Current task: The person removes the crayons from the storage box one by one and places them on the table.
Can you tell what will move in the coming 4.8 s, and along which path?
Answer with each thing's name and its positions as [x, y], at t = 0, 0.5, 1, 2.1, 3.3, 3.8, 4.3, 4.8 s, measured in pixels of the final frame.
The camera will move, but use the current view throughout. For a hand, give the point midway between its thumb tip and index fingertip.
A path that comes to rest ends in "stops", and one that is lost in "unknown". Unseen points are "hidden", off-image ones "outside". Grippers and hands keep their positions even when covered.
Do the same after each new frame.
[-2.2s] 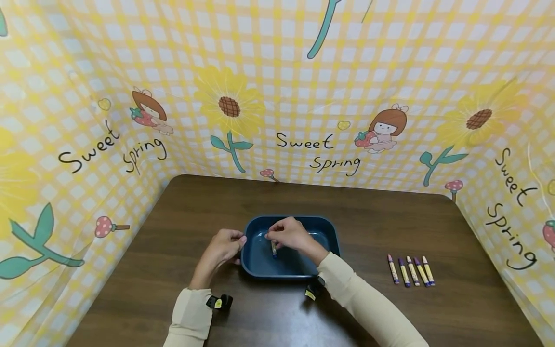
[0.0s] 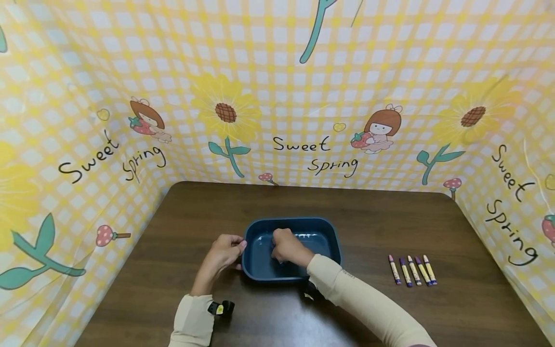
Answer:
blue crayon: [277, 256] [282, 253] [287, 250] [314, 238] [365, 241] [386, 244] [399, 249] [418, 252]
right hand: [268, 251] [269, 249] [273, 244] [302, 229] [351, 230] [374, 233] [387, 237] [406, 241]

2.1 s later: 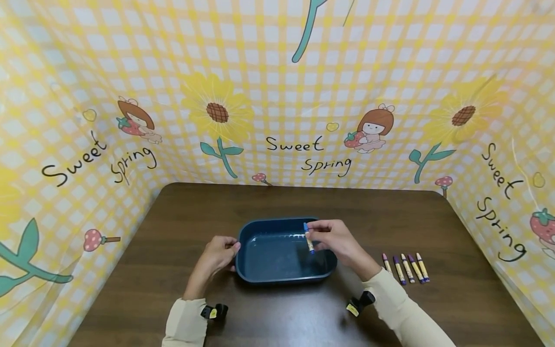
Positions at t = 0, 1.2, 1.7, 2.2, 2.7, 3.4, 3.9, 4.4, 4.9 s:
blue crayon: [309, 238] [359, 240] [380, 243] [393, 248] [412, 251] [430, 259] [433, 261] stops
right hand: [297, 230] [345, 230] [368, 233] [381, 236] [400, 240] [417, 248] [419, 252] [420, 256] [417, 260]

